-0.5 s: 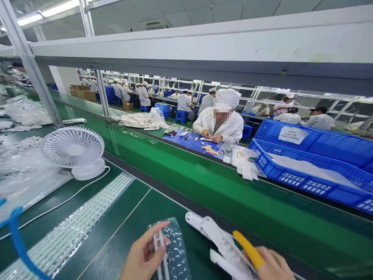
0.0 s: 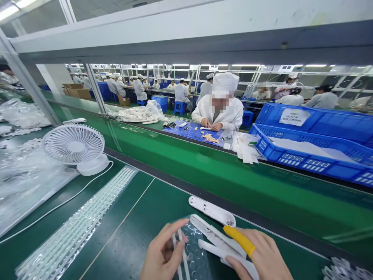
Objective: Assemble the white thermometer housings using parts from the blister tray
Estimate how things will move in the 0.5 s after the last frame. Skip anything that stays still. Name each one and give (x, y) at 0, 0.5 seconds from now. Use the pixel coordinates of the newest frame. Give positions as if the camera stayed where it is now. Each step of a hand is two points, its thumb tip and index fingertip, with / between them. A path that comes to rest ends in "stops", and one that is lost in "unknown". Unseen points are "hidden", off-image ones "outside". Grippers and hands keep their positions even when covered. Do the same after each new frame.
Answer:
white thermometer housing shell: (227, 257) (255, 276)
left hand: (185, 236)/(188, 220) (194, 247)/(190, 221)
right hand: (224, 259)/(227, 241) (202, 253)/(197, 252)

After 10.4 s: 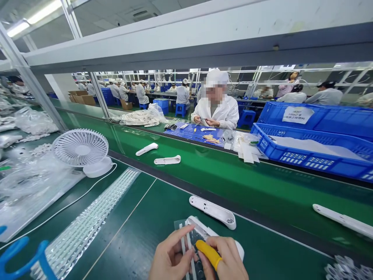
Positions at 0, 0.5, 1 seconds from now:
left hand: (194, 245)/(196, 227) (201, 257)/(200, 235) (192, 244)/(196, 236)

